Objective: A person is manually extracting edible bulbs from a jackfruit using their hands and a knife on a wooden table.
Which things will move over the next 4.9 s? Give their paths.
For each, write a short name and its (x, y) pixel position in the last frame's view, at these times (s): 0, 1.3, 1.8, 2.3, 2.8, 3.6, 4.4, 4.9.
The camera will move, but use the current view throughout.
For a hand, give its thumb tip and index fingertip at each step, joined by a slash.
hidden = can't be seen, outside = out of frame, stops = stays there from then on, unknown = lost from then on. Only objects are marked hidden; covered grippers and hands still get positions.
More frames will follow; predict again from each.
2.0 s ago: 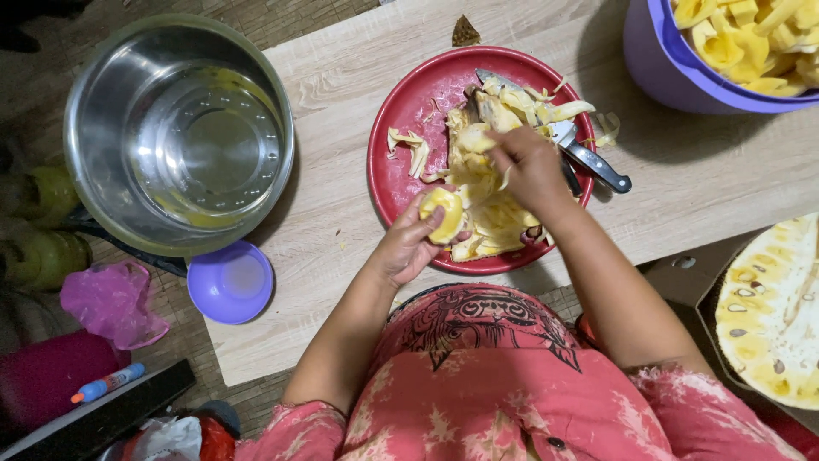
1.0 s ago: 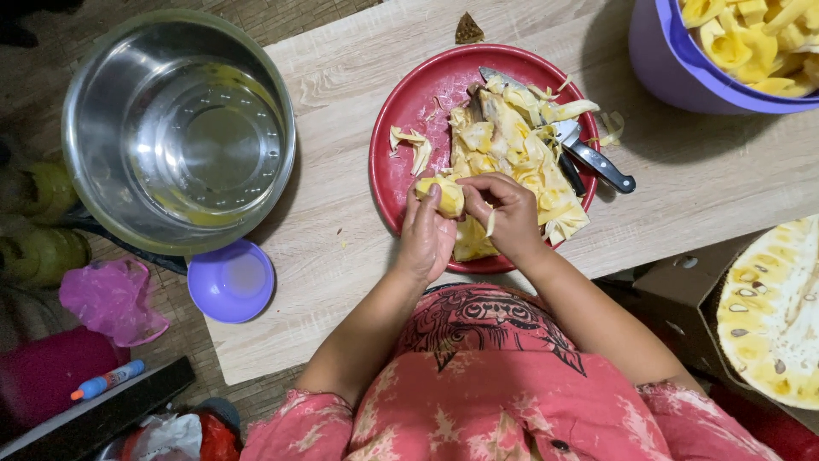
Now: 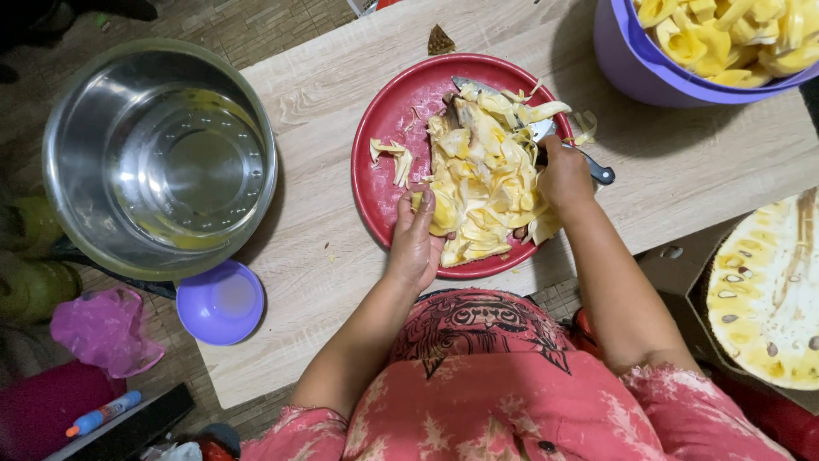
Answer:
yellow jackfruit bulb: (420, 202) (410, 190) (426, 202) (428, 208) (381, 190) (418, 195) (436, 195) (426, 200)
small black-handled paring knife: (537, 151) (441, 202) (460, 185) (478, 227) (501, 232) (429, 220) (430, 200) (439, 217)
left hand: (424, 192)/(421, 186) (384, 161)/(405, 169) (443, 200)/(426, 174) (449, 205)/(447, 198) (406, 190)/(401, 175) (389, 168)/(409, 177) (404, 180)/(412, 183) (395, 176)/(405, 181)
right hand: (543, 168)/(543, 147) (455, 217)/(443, 185) (476, 204)/(482, 157) (476, 210)/(466, 173) (496, 215)/(479, 186) (447, 229)/(436, 190) (440, 215)/(447, 188) (448, 213)/(434, 186)

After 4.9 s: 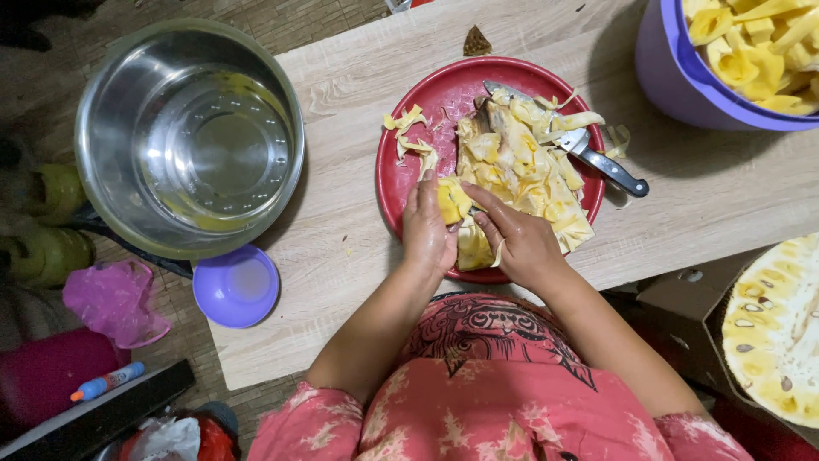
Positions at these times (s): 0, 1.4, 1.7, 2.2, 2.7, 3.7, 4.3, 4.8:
yellow jackfruit bulb: (452, 200) (411, 208) (428, 199) (439, 211) (434, 215) (437, 222) (424, 214) (641, 136)
small black-handled paring knife: (466, 218) (463, 190) (476, 209) (499, 240) stops
left hand: (423, 173)/(432, 179) (401, 190)/(418, 189) (407, 188)/(420, 179) (418, 195)/(431, 184) (419, 198)/(429, 181) (448, 235)/(436, 190) (406, 199)/(425, 178) (561, 233)/(545, 193)
right hand: (474, 215)/(463, 187) (472, 197)/(478, 160) (440, 219)/(444, 192) (469, 188)/(467, 191) (438, 214)/(441, 183) (445, 199)/(440, 195) (464, 206)/(461, 183) (626, 159)/(659, 121)

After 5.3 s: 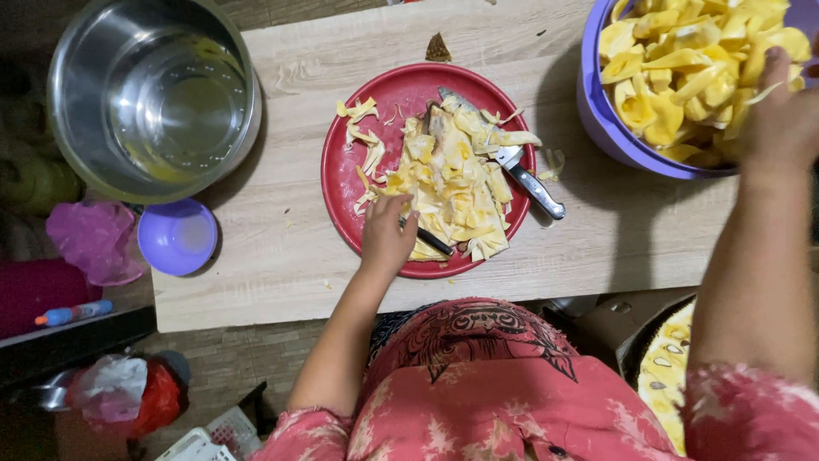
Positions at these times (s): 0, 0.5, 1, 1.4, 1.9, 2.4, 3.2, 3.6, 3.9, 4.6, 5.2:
fibrous jackfruit section with core: (448, 179) (436, 173) (432, 171) (436, 167) stops
left hand: (415, 212)/(412, 196) (413, 170)/(409, 156) (413, 180)/(416, 162) (434, 189)/(421, 159) (433, 184)/(423, 160) (442, 180)/(426, 155) (435, 180)/(429, 158) (435, 184)/(427, 157) (437, 186)/(427, 156) (429, 178)/(435, 157) (430, 195)/(433, 171)

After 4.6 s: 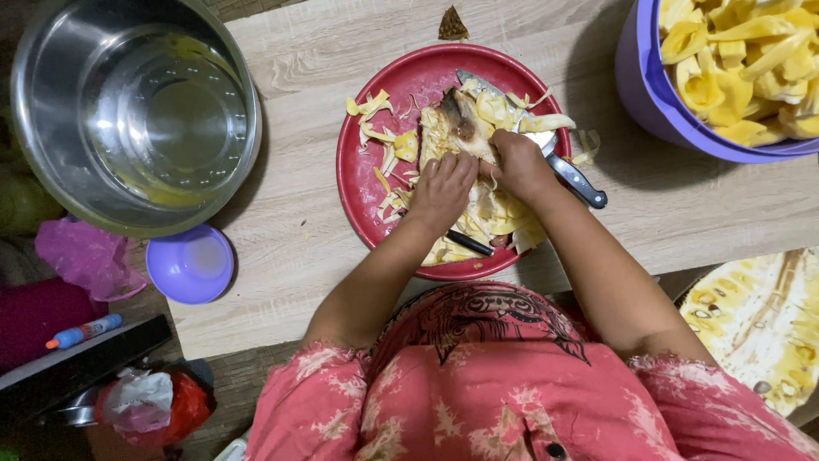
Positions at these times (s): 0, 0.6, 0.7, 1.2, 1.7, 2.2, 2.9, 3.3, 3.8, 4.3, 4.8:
fibrous jackfruit section with core: (472, 164) (471, 167) (469, 164) (468, 174) (471, 172) (472, 175) (469, 174) (468, 176) (462, 184) stops
yellow jackfruit bulb: hidden hidden hidden (468, 190) (462, 189) (456, 189) (442, 178) (445, 181) (432, 190) hidden hidden
left hand: (466, 183)/(472, 161) (465, 199)/(468, 174) (461, 197)/(469, 178) (467, 205)/(467, 178) (462, 200)/(475, 183) (461, 203)/(465, 180) (445, 196)/(453, 172) (441, 204)/(451, 175) (427, 207)/(434, 166) (432, 197)/(429, 192) (424, 186)/(427, 184)
right hand: (474, 166)/(494, 148) (475, 162)/(493, 148) (474, 162)/(492, 149) (476, 159)/(495, 146) (477, 163)/(494, 146) (481, 162)/(492, 147) (483, 164)/(491, 148) (481, 171)/(488, 151) (443, 211)/(442, 179) (448, 211)/(443, 183) (442, 212)/(445, 187)

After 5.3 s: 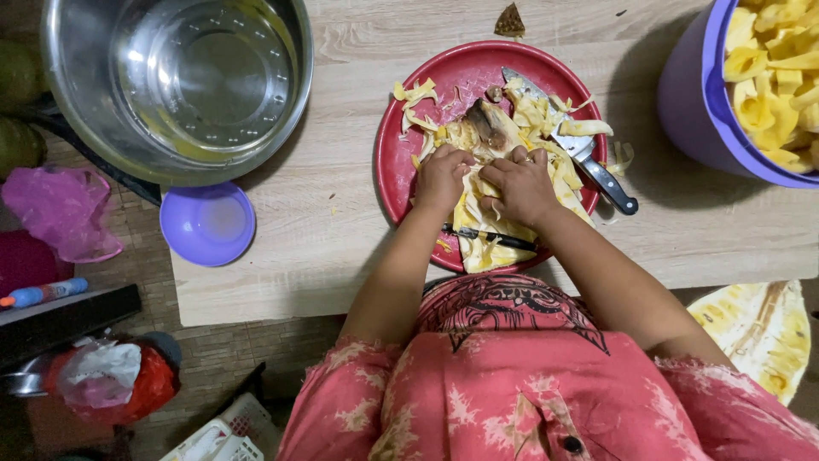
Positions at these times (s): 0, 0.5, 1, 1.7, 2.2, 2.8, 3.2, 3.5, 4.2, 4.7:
fibrous jackfruit section with core: (502, 175) (502, 175) (505, 178) (506, 181) (522, 174) stops
yellow jackfruit bulb: hidden hidden hidden (541, 208) (559, 174) (497, 187) (505, 196) (505, 200) (458, 185) outside
left hand: (468, 168)/(473, 166) (469, 170)/(474, 167) (469, 170)/(474, 167) (469, 175)/(473, 172) (516, 192)/(518, 172) (528, 218)/(508, 172) (520, 214)/(529, 181) (528, 231)/(520, 183) (454, 169)/(471, 172) (518, 183)/(510, 158)
right hand: (484, 202)/(486, 177) (499, 210)/(496, 193) (494, 204)/(492, 194) (535, 225)/(533, 199) (583, 183)/(568, 151) (531, 198)/(542, 175) (539, 198)/(539, 192) (546, 187)/(535, 192) (497, 217)/(501, 176) (796, 102)/outside

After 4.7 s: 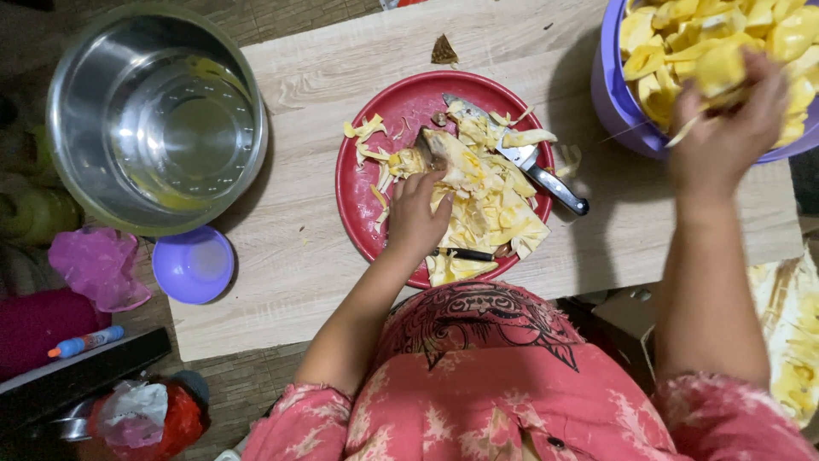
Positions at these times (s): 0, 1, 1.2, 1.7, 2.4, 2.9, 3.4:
fibrous jackfruit section with core: (476, 195) (464, 196) (457, 195) (464, 196) (456, 194) (464, 167) (421, 128)
yellow jackfruit bulb: (720, 69) (708, 139) stops
left hand: (451, 197)/(444, 175) (441, 202)/(446, 187) (437, 195)/(435, 156) (432, 179)/(447, 138) (442, 190)/(416, 177) (414, 177)/(397, 152) (372, 143)/(346, 127)
right hand: (680, 92)/(728, 59) (462, 214)/(464, 204) (456, 200)/(468, 171) (477, 170)/(479, 158) (471, 190)/(472, 167) (470, 246)/(465, 236) (496, 239)/(496, 223)

